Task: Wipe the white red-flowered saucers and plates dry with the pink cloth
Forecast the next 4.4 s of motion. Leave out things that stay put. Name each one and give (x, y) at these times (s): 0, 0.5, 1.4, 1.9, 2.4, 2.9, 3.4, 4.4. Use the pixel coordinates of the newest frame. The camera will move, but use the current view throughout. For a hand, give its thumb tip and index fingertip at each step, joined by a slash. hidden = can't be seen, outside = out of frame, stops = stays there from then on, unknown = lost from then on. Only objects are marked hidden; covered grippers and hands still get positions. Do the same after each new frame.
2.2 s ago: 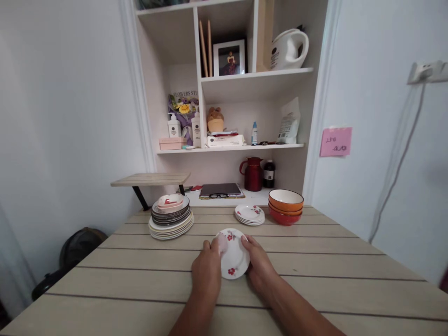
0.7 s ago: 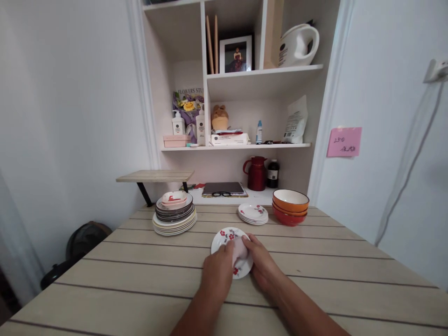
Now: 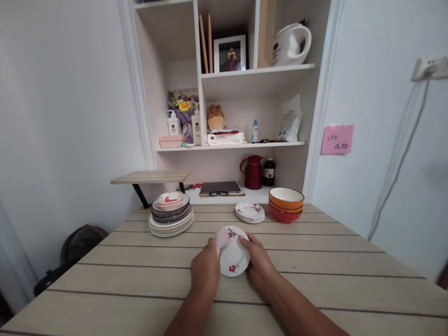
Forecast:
pink cloth: (222, 238) (219, 237) (240, 250) (239, 249) (221, 239) (244, 252) (241, 250) (235, 248)
left hand: (219, 250)/(217, 250) (214, 247)/(213, 243) (238, 266)/(243, 243) (237, 261)/(239, 245) (220, 249)/(219, 238) (240, 264)/(248, 249) (234, 260)/(241, 244) (233, 256)/(239, 238)

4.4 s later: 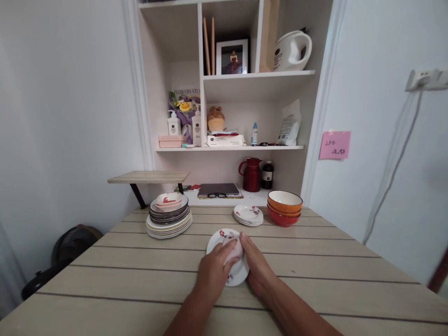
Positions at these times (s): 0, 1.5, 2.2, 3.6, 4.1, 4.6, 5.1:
pink cloth: (234, 251) (236, 251) (238, 254) (224, 240) (241, 252) (227, 240) (227, 240)
left hand: (232, 260)/(237, 241) (229, 265)/(241, 247) (229, 266)/(240, 248) (220, 253)/(216, 248) (231, 266)/(237, 242) (220, 255)/(221, 230) (223, 250)/(229, 238)

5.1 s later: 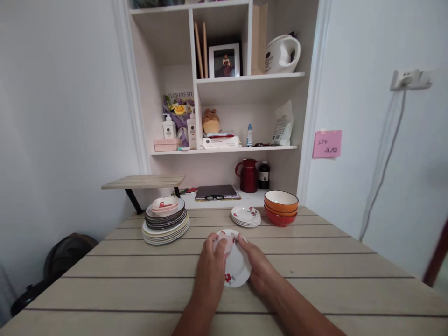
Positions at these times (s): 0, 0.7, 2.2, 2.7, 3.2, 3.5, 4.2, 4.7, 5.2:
white red-flowered saucer: (232, 258) (229, 260) (234, 251) (229, 252) (226, 261) (228, 257) (230, 259) (228, 265) (237, 249)
pink cloth: (225, 244) (233, 255) (221, 250) (232, 253) (217, 245) (236, 257) (209, 243) (227, 251) (224, 251)
left hand: (220, 254)/(227, 241) (230, 266)/(239, 251) (220, 259)/(228, 249) (228, 261)/(236, 252) (217, 249)/(222, 241) (232, 264)/(242, 256) (206, 247)/(212, 239) (222, 255)/(232, 246) (223, 257)/(230, 247)
right hand: (236, 234)/(228, 239) (237, 234)/(227, 242) (240, 233)/(238, 235) (238, 235)/(234, 237) (231, 239)/(225, 239) (238, 235)/(232, 240) (236, 235)/(231, 239) (232, 239)/(227, 243) (245, 230)/(242, 232)

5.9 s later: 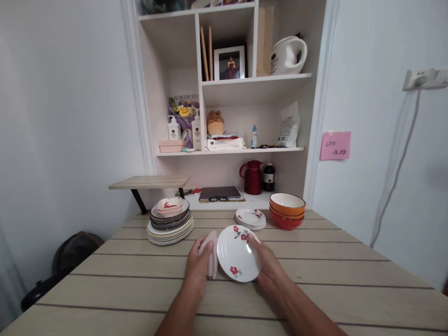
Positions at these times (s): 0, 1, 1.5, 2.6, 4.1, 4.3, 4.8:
white red-flowered saucer: (239, 253) (222, 248) (219, 250) (229, 249) (224, 253) (225, 252) (229, 247)
pink cloth: (211, 251) (203, 257) (202, 268) (210, 241) (216, 240) (212, 238) (216, 239)
left hand: (214, 242)/(210, 237) (213, 245)/(208, 237) (211, 243)/(213, 240) (212, 242)/(209, 229) (213, 247)/(218, 231) stops
right hand: (247, 234)/(243, 235) (244, 239)/(246, 223) (230, 258)/(215, 247) (232, 249)/(224, 242) (229, 254)/(221, 243) (230, 252)/(223, 244) (237, 242)/(229, 237)

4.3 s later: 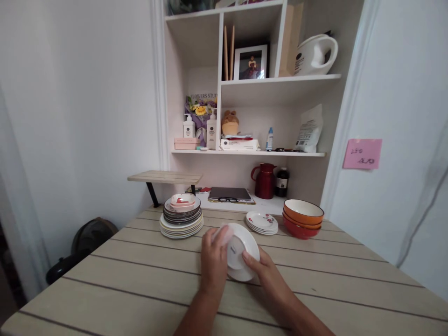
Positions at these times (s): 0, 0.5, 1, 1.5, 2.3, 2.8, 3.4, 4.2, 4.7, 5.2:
white red-flowered saucer: (238, 252) (242, 247) (243, 246) (240, 243) (246, 250) (245, 249) (249, 243) (252, 238) (252, 238) (244, 248)
pink cloth: (224, 236) (228, 238) (228, 238) (214, 242) (220, 240) (220, 236) (251, 249) (207, 238) (245, 246) (220, 240)
left hand: (221, 242)/(226, 228) (226, 244)/(229, 228) (227, 242)/(228, 229) (217, 233)/(217, 226) (232, 244)/(222, 224) (217, 240)/(216, 222) (246, 257)/(259, 241) (203, 233)/(199, 224) (239, 256)/(249, 234) (216, 234)/(214, 222)
right hand: (244, 252)/(235, 243) (250, 243)/(242, 237) (252, 241)/(244, 237) (252, 240)/(244, 232) (255, 248)/(247, 234) (254, 240)/(252, 234) (260, 237)/(256, 229) (262, 235)/(261, 224) (263, 235)/(261, 227) (252, 241)/(246, 232)

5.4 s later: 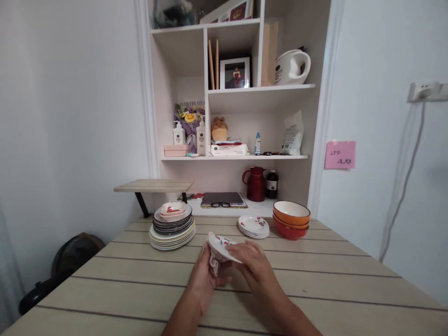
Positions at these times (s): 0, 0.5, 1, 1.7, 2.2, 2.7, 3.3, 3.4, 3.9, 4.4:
white red-flowered saucer: (226, 248) (224, 253) (227, 250) (237, 257) (235, 261) (239, 257) (236, 262) (235, 264) (236, 262) (239, 259)
pink cloth: (212, 261) (203, 257) (204, 252) (210, 250) (237, 257) (243, 263) (242, 270) (239, 267) (240, 259) (240, 259)
left hand: (210, 241)/(221, 243) (215, 254)/(208, 239) (218, 253)/(209, 236) (219, 249)/(211, 236) (239, 267)/(234, 240) (236, 265)/(245, 255) (242, 275)/(249, 262) (236, 270)/(243, 258) (236, 271)/(245, 260) (235, 273)/(245, 261)
right hand: (234, 262)/(225, 255) (235, 266)/(226, 246) (245, 244)/(244, 236) (244, 246)/(233, 245) (238, 250)/(230, 249) (249, 242)/(235, 246) (245, 244)/(230, 250) (244, 246)/(229, 251) (245, 245)/(232, 250) (248, 244)/(235, 249)

